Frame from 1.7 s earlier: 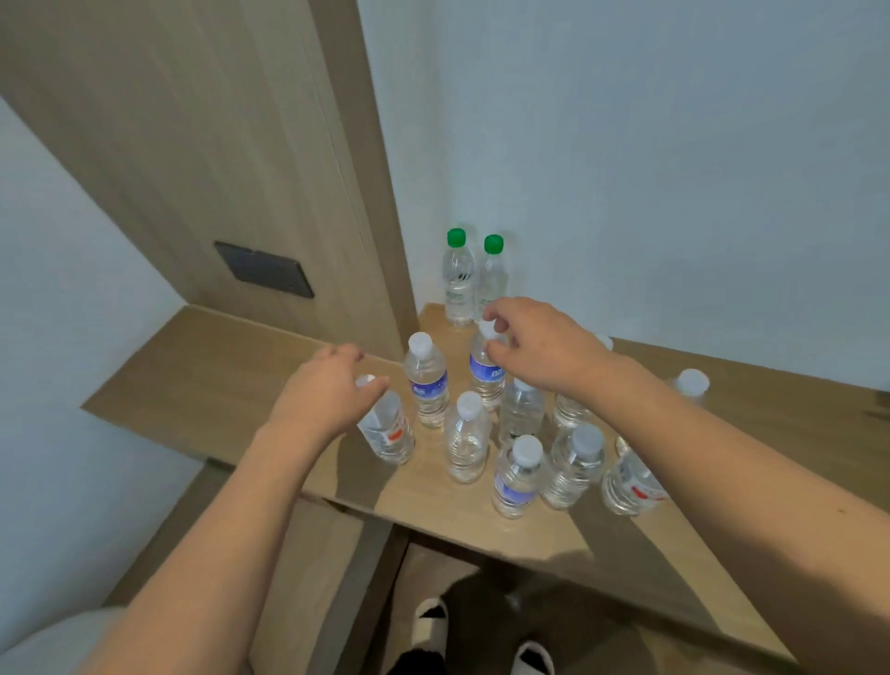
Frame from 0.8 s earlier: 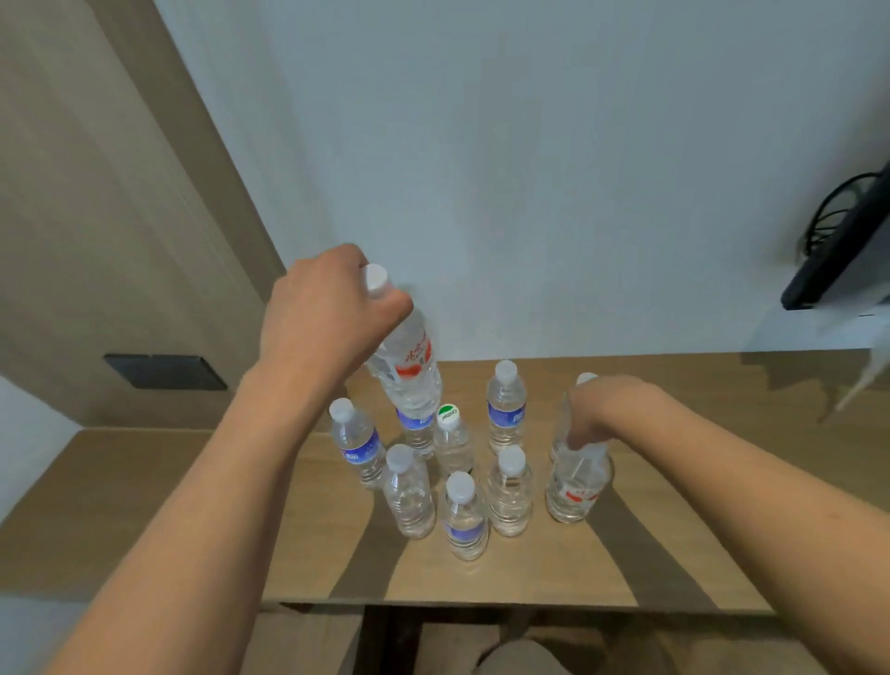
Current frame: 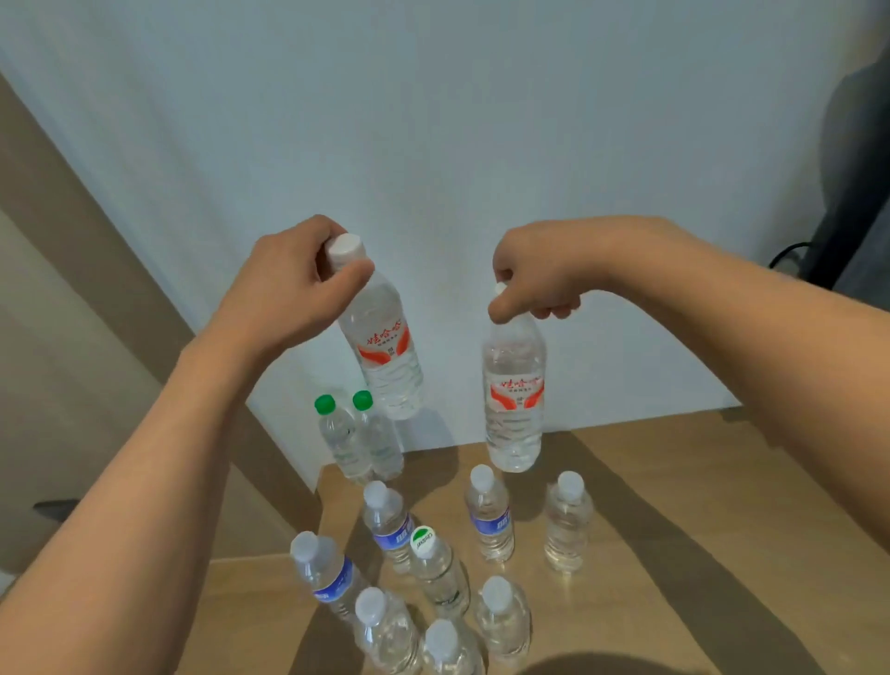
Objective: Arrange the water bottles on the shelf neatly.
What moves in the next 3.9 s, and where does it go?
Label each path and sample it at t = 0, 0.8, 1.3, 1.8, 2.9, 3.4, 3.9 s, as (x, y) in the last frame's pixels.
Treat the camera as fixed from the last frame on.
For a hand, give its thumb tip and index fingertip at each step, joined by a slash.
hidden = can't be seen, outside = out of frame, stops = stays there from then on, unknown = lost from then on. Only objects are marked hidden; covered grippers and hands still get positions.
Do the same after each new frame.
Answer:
red-label water bottle: (381, 338) (407, 425) (409, 429) (408, 433) (395, 434) stops
red-label water bottle: (513, 385) (449, 415) (438, 415) (433, 421) (435, 410) stops
blue-label water bottle: (331, 578) (331, 578) (331, 578) (331, 578) (331, 578) (334, 578) (337, 495)
blue-label water bottle: (391, 527) (391, 527) (391, 527) (391, 527) (391, 527) (392, 530) (411, 502)
left hand: (362, 258)/(349, 257) (403, 394)/(396, 385) (401, 399)/(394, 390) (402, 401)/(393, 393) (295, 526)/(277, 503) (319, 549)/(306, 541) (324, 457)/(314, 453)
right hand: (496, 313)/(525, 306) (445, 393)/(460, 384) (434, 392)/(446, 387) (426, 396)/(438, 392) (386, 487)/(377, 457) (376, 508)/(369, 488) (392, 471)/(405, 455)

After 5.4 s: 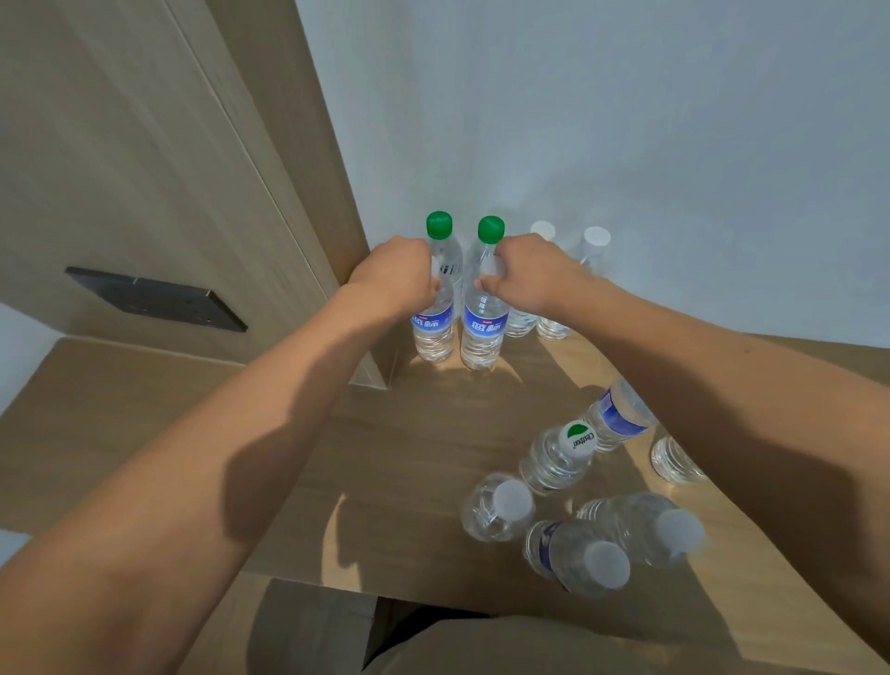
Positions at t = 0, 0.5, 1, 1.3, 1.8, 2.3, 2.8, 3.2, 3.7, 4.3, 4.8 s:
blue-label water bottle: (432, 320) (433, 320) (437, 317) (455, 335) stops
blue-label water bottle: (484, 322) (475, 319) (505, 327) stops
blue-label water bottle: (619, 413) (619, 413) (619, 413) (619, 413) (619, 409) (593, 360) (512, 355) (490, 359) (496, 346) (530, 328) (551, 334)
blue-label water bottle: (573, 555) (573, 555) (573, 555) (573, 555) (573, 555) (573, 555) (568, 562) (587, 556) (678, 396) (743, 263) (659, 316)
left hand: (437, 278)/(420, 269) (438, 273)/(425, 265) (431, 266)/(412, 245) (530, 252)/(520, 228) (678, 405)/(661, 355) (631, 341)/(609, 332) (538, 319)/(503, 302) (510, 315)/(473, 292) (530, 292)/(503, 246) (560, 267)/(543, 232) (557, 293)/(574, 274)
right hand: (480, 278)/(507, 275) (469, 274)/(491, 271) (512, 279)/(527, 244) (675, 309)/(676, 289) (795, 410)/(788, 392) (698, 529)/(670, 488) (597, 588)/(571, 539) (612, 553)/(615, 512) (740, 294)/(843, 251) (838, 117)/outside (677, 247)/(720, 224)

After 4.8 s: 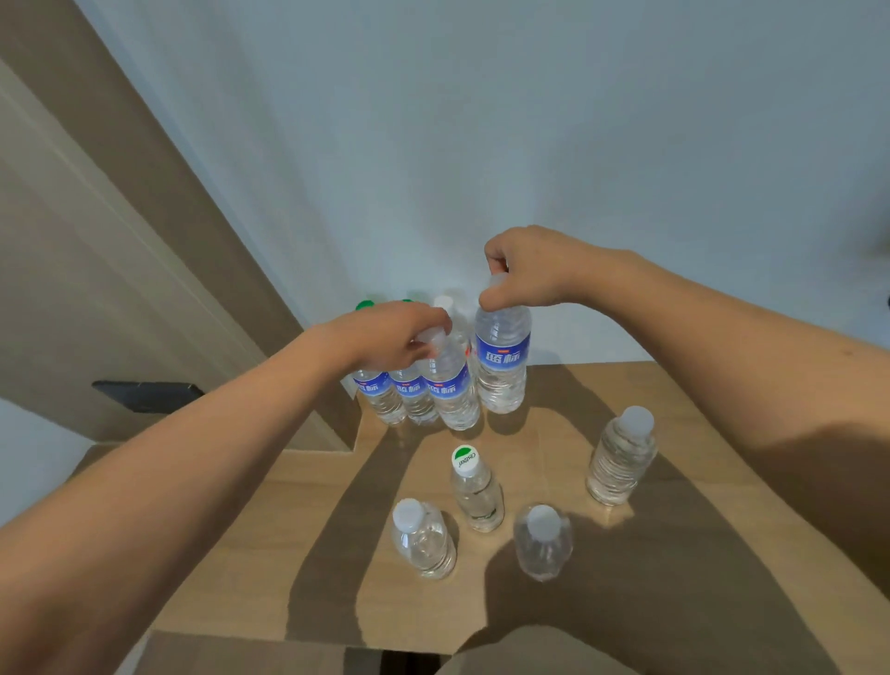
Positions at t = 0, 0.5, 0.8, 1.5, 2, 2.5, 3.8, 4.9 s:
blue-label water bottle: (502, 352) (518, 379) (516, 384) (487, 376) (482, 375) (486, 367) stops
clear unlabeled water bottle: (423, 539) (423, 539) (423, 539) (423, 539) (423, 539) (423, 539) (416, 533) (380, 425)
water bottle with green-and-white cap: (476, 488) (476, 488) (476, 488) (476, 488) (476, 488) (476, 488) (465, 497) (385, 419)
left hand: (432, 347)/(446, 331) (438, 349)/(449, 334) (439, 350)/(442, 335) (439, 351)/(439, 338) (441, 349)/(438, 338) (435, 342)/(432, 304) (404, 514)/(382, 509) (355, 381)/(341, 379)
right hand: (484, 301)/(508, 282) (506, 344)/(523, 329) (504, 351)/(519, 336) (476, 346)/(484, 333) (469, 342)/(479, 330) (471, 348)/(492, 320) (452, 467)/(449, 443) (393, 395)/(400, 386)

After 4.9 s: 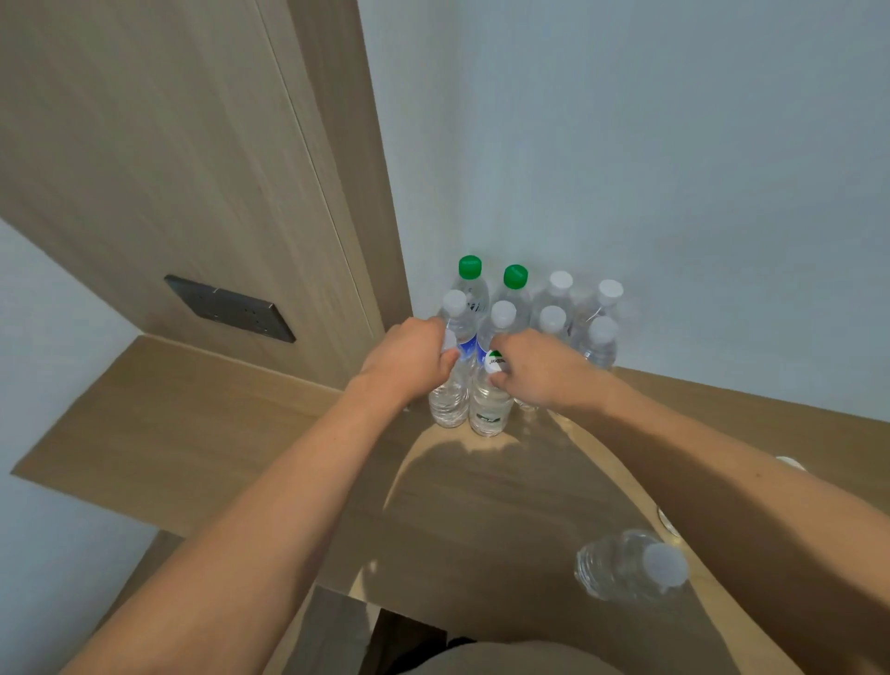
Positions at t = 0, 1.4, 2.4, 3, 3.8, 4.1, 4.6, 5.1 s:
clear unlabeled water bottle: (448, 391) (422, 362) stops
water bottle with green-and-white cap: (489, 398) (549, 410) stops
clear unlabeled water bottle: (629, 566) (629, 566) (624, 559) (557, 458) (541, 408) stops
clear unlabeled water bottle: (717, 501) (717, 501) (712, 501) (616, 446) (589, 423) (585, 413) stops
left hand: (454, 345)/(436, 338) (660, 439)/(628, 405) (662, 531)/(635, 515) (579, 431)/(562, 409) (555, 372)/(548, 347) stops
right hand: (494, 371)/(504, 363) (730, 397)/(725, 366) (727, 473)/(751, 456) (629, 413)/(642, 392) (598, 386)/(614, 378) (594, 373)/(612, 368) (592, 368)/(606, 361) (584, 373)/(602, 355)

